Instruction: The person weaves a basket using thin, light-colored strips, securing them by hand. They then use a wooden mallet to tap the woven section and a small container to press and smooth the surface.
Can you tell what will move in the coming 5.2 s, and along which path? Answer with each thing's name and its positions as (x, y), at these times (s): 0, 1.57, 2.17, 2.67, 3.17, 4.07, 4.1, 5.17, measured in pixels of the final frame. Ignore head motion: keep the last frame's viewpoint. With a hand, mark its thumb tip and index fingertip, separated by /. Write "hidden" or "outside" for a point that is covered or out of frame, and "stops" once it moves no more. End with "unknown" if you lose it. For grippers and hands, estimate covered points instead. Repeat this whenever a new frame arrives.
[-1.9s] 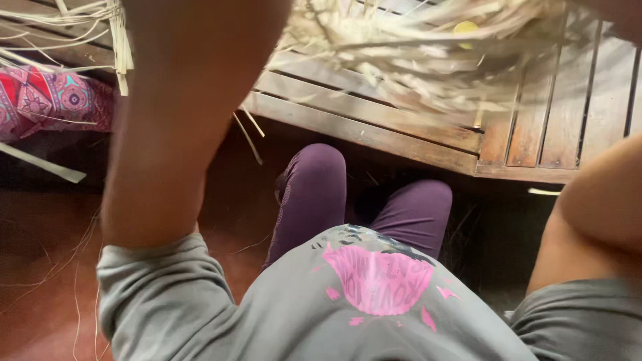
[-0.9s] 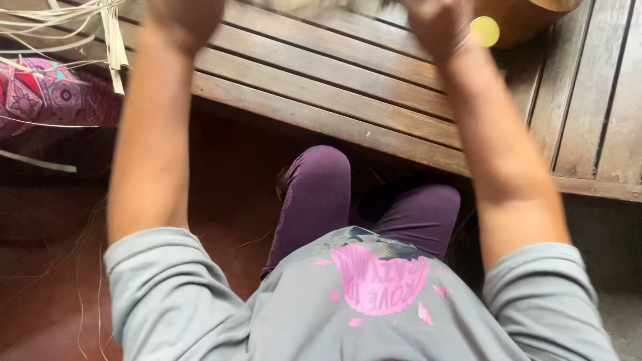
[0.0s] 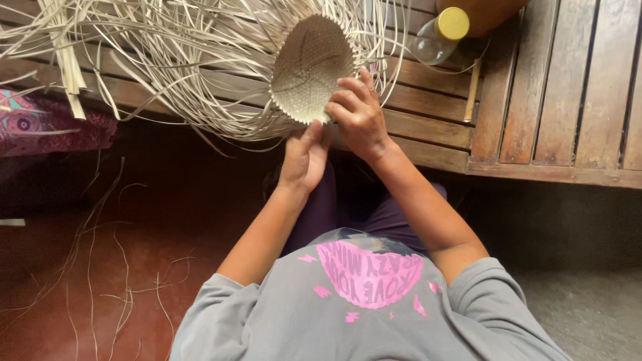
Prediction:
partly woven straw basket with long loose strips: (313, 70) (297, 25) (307, 35) (358, 85) (371, 129) (377, 154) (377, 154) (385, 172)
brown wooden mallet-like mold with handle: (487, 12) hidden hidden (501, 84) (460, 121) (477, 154) (476, 154) (486, 167)
left hand: (319, 121)/(318, 106) (281, 66)/(282, 51) (269, 71)/(285, 51) (339, 115)/(315, 90) (348, 140)/(339, 115) (355, 152)/(370, 152) (355, 152)/(369, 151) (374, 163)/(370, 155)

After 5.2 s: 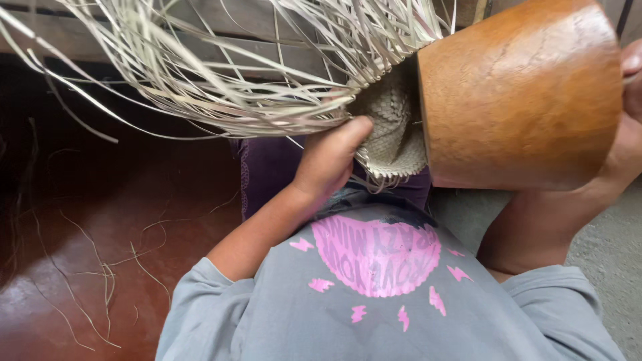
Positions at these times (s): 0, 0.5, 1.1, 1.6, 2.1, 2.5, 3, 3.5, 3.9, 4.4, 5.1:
partly woven straw basket with long loose strips: (387, 118) (417, 138) (461, 202) (440, 192) (421, 200) (420, 193) (428, 154) (446, 144) (510, 72) (415, 114) (401, 158)
brown wooden mallet-like mold with handle: (518, 96) (557, 130) (604, 170) (598, 209) (570, 227) (545, 200) (512, 166) (514, 140) hidden hidden hidden
left hand: (374, 109)/(364, 94) (423, 123)/(394, 92) (493, 210)/(452, 145) (436, 199)/(420, 152) (429, 212)/(418, 165) (427, 205)/(411, 160) (433, 201)/(432, 195) (422, 182)/(429, 154) (550, 99)/(580, 85) (455, 181)/(479, 104) (434, 190)/(446, 147)

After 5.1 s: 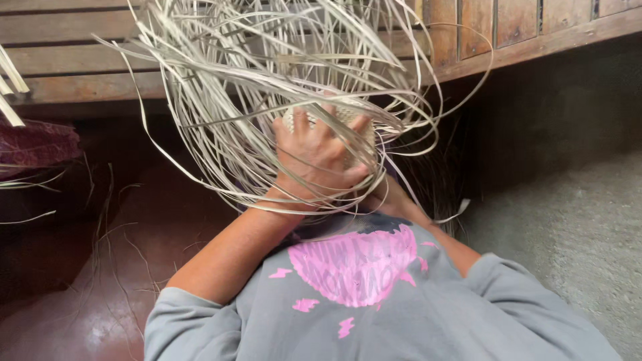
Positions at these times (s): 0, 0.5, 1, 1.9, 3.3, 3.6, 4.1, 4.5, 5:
partly woven straw basket with long loose strips: (329, 130) (333, 124) (324, 134) (319, 140) (331, 146) (333, 146) (340, 143) (347, 147) (332, 149)
left hand: (372, 160)/(364, 113) (376, 154)/(372, 103) (373, 167)/(365, 106) (322, 200)/(293, 163) (328, 142)/(305, 106) (320, 144)/(317, 110) (328, 134)/(315, 101) (342, 134)/(334, 102) (324, 125)/(321, 101)
right hand: (378, 184)/(376, 194) (323, 267)/(296, 248) (420, 92)/(426, 100) (325, 139)/(321, 100) (342, 142)/(348, 118) (344, 141)/(352, 117) (356, 134)/(364, 105) (365, 122)/(365, 100) (339, 129)/(338, 104)

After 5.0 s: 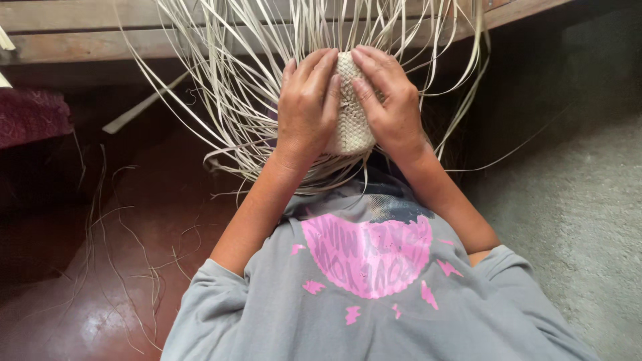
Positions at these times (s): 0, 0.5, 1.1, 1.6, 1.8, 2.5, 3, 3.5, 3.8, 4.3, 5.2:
left hand: (339, 76)/(336, 50) (346, 82)/(339, 46) (343, 93)/(341, 52) (346, 99)/(343, 57) (348, 97)/(348, 57) (342, 97)/(344, 59) (344, 109)/(346, 62) (344, 113)/(346, 70) (345, 110)/(343, 65) stops
right hand: (355, 79)/(355, 50) (363, 68)/(361, 41) (365, 69)/(359, 47) (359, 78)/(357, 51) (362, 79)/(362, 50) (357, 80)/(356, 53) (358, 105)/(352, 60) (357, 111)/(352, 67) (356, 107)/(351, 64) (357, 97)/(350, 58) (353, 103)/(351, 62)

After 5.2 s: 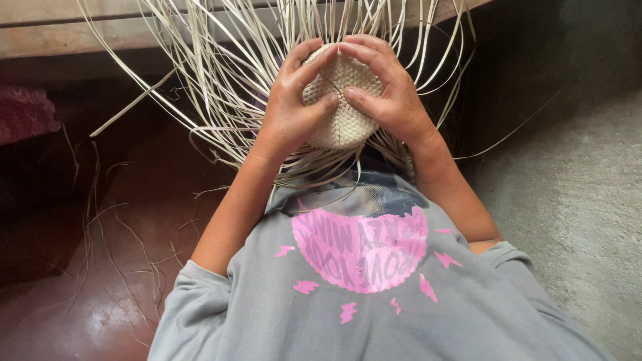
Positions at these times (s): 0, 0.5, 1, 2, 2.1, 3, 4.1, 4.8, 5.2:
left hand: (335, 99)/(335, 46) (334, 107)/(336, 50) (333, 100)/(340, 44) (341, 115)/(334, 58) (341, 113)/(335, 57) (343, 119)/(340, 63) (325, 96)/(334, 61) (337, 108)/(342, 65) (335, 102)/(344, 58)
right hand: (344, 90)/(340, 48) (343, 105)/(338, 48) (347, 94)/(341, 42) (348, 105)/(340, 51) (350, 101)/(343, 51) (350, 109)/(344, 55) (344, 109)/(344, 100) (345, 111)/(348, 109) (346, 98)/(353, 99)

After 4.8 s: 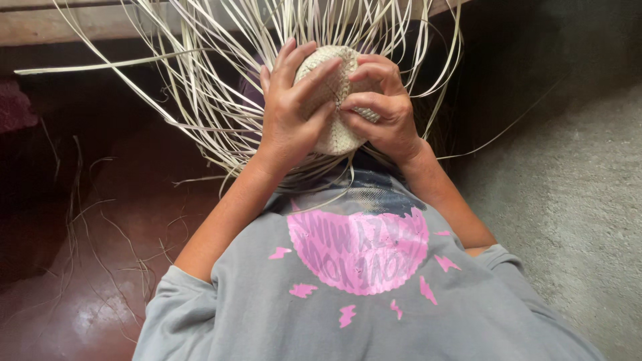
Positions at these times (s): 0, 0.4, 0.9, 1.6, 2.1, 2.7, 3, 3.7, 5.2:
left hand: (331, 105)/(337, 61) (329, 99)/(338, 54) (331, 109)/(338, 54) (329, 107)/(339, 60) (327, 109)/(322, 56) (315, 111)/(309, 67) (335, 119)/(315, 70) (333, 105)/(329, 59) (331, 115)/(328, 52)
right hand: (339, 108)/(343, 106) (340, 95)/(347, 96) (343, 92)/(348, 87) (352, 97)/(359, 89) (341, 99)/(346, 74) (343, 101)/(346, 68) (343, 106)/(350, 70) (348, 103)/(343, 75) (340, 110)/(336, 62)

